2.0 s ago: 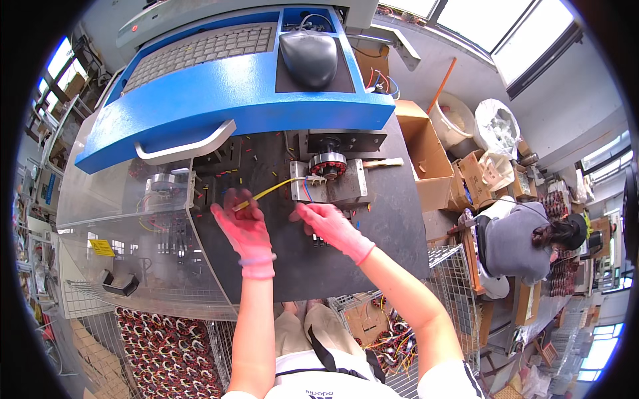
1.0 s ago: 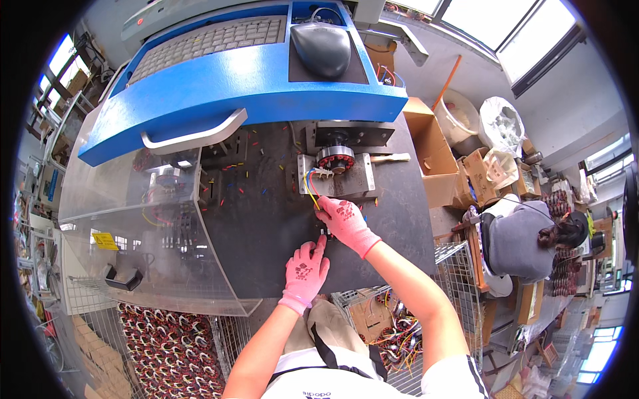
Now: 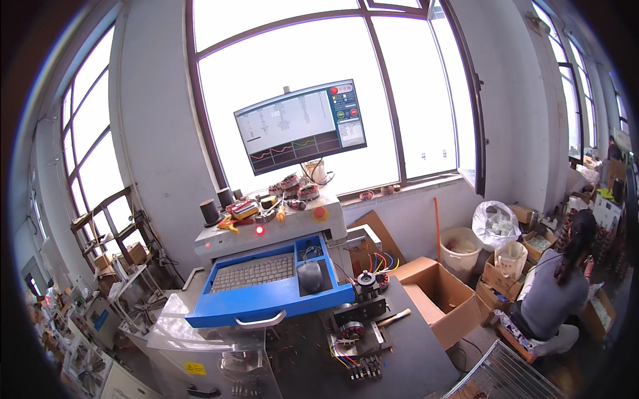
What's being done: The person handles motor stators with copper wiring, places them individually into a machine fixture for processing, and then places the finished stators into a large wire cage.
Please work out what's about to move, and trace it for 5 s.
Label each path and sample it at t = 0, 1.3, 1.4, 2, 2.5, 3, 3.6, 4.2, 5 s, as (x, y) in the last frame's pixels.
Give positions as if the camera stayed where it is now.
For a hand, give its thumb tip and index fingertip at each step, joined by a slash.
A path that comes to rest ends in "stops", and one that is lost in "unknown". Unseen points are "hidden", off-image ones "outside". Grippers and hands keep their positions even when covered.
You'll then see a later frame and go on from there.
red-wound stator with three leads: (236, 361) (236, 361) (236, 361) (236, 361) (236, 361) (236, 361) (236, 361) (221, 378) (272, 287)
clear sliding safety cover with yellow label: (212, 361) (212, 361) (212, 361) (237, 378) (363, 357) (426, 345) (379, 358) stops
left hand: outside outside outside outside outside outside/(246, 393) outside/(249, 398) outside outside
right hand: outside outside outside outside (464, 361)/(454, 376) (496, 341)/(496, 336) (233, 370)/(234, 374) (226, 369)/(233, 360) (289, 381)/(296, 381)

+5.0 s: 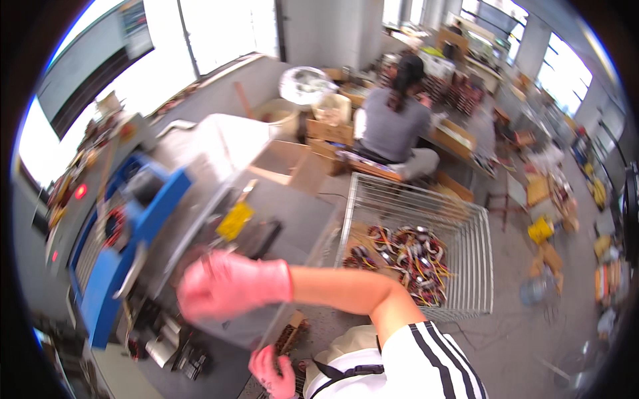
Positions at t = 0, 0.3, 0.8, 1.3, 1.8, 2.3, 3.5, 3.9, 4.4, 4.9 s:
red-wound stator with three leads: hidden hidden hidden (393, 250) (390, 294) outside (206, 388) (196, 377) (159, 347) (153, 334)
left hand: (282, 358)/(269, 347) (303, 349)/(282, 345) (341, 289)/(320, 280) (341, 293)/(321, 282) (365, 291)/(363, 282) outside outside outside/(159, 395) (177, 398)/(174, 393) (183, 382)/(179, 378)
right hand: (199, 307)/(204, 302) (384, 262)/(377, 271) (392, 249)/(390, 248) (392, 251)/(392, 248) (381, 294)/(377, 289) outside (198, 388)/(196, 374) (185, 379)/(185, 364) (162, 346)/(154, 331) (161, 350)/(161, 338)

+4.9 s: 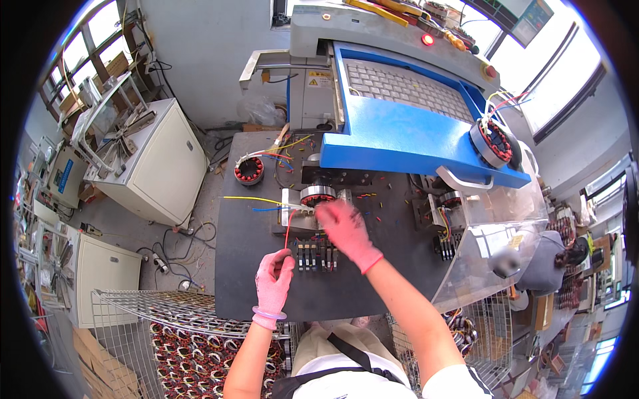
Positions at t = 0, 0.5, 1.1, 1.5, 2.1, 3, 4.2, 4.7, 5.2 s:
clear sliding safety cover with yellow label: (494, 247) (494, 247) (494, 247) (494, 247) (494, 247) (494, 247) (494, 247) (456, 234) (380, 238)
left hand: (290, 261)/(287, 252) (322, 289)/(317, 268) (273, 234)/(263, 217) (310, 279)/(312, 264) (311, 289)/(307, 270) (302, 285)/(297, 266) (307, 290)/(286, 264) (267, 281)/(253, 270) (374, 342)/(364, 335)
right hand: (313, 218)/(320, 208) (315, 239)/(318, 236) (307, 233)/(308, 238) (300, 229)/(301, 236) (308, 243)/(310, 237) (302, 234)/(305, 236) (316, 254)/(316, 245) (527, 272)/(530, 272) (445, 299)/(447, 290)

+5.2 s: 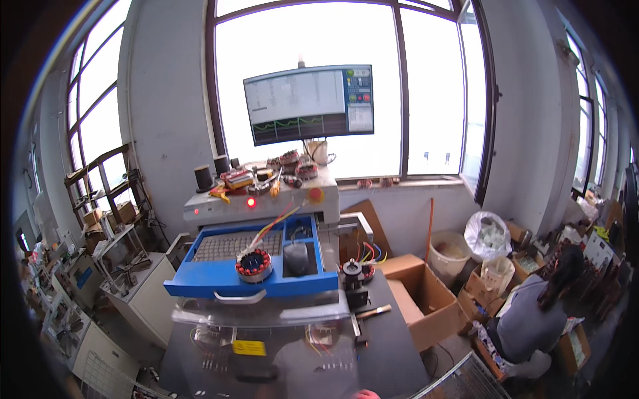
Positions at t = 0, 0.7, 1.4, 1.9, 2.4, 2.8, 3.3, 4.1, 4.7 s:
red-wound stator with three leads: (321, 334) (321, 334) (325, 318) outside outside hidden hidden hidden hidden
clear sliding safety cover with yellow label: (262, 354) (190, 343) (196, 353) stops
left hand: outside outside/(328, 388) (343, 388)/(338, 370) outside outside unknown
right hand: outside/(350, 398) outside (329, 323)/(327, 304) (310, 398)/(304, 388) outside unknown

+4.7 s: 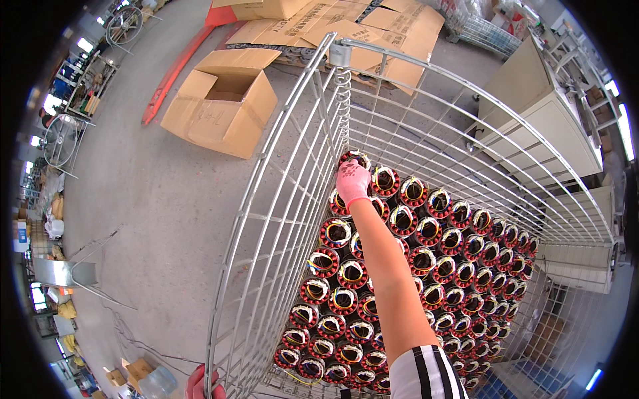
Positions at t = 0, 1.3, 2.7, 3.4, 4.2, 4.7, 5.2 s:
left hand: (219, 388)/(209, 370) (217, 372)/(214, 355) outside unknown
right hand: (339, 175)/(346, 171) (327, 311)/(331, 295) unknown

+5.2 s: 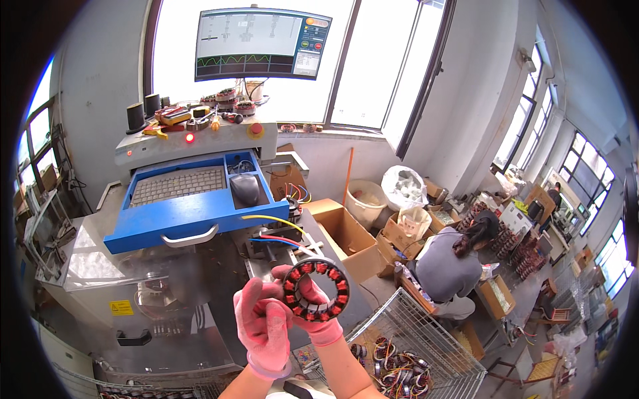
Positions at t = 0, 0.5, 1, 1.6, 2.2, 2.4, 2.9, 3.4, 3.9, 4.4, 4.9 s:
red-wound stator with three leads: (316, 289) (315, 305) (317, 308) (333, 314) (347, 316) (348, 317) (352, 319) (355, 325) (365, 324) (365, 328) (370, 330)
left hand: (278, 311)/(254, 278) (268, 328)/(255, 297) (271, 332)/(262, 301) (282, 339)/(281, 309) (299, 343)/(291, 311) (298, 342)/(292, 312) (301, 347)/(297, 317) (304, 348)/(298, 315) (309, 348)/(304, 312) (308, 349)/(304, 312) (318, 353)/(315, 318)
right hand: (315, 283)/(276, 270) (312, 294)/(267, 283) (314, 294)/(270, 282) (326, 303)/(279, 287) (343, 306)/(296, 289) (342, 304)/(298, 289) (338, 307)/(297, 293) (340, 314)/(298, 301) (351, 315)/(310, 302) (358, 316)/(314, 304) (359, 319)/(312, 303)

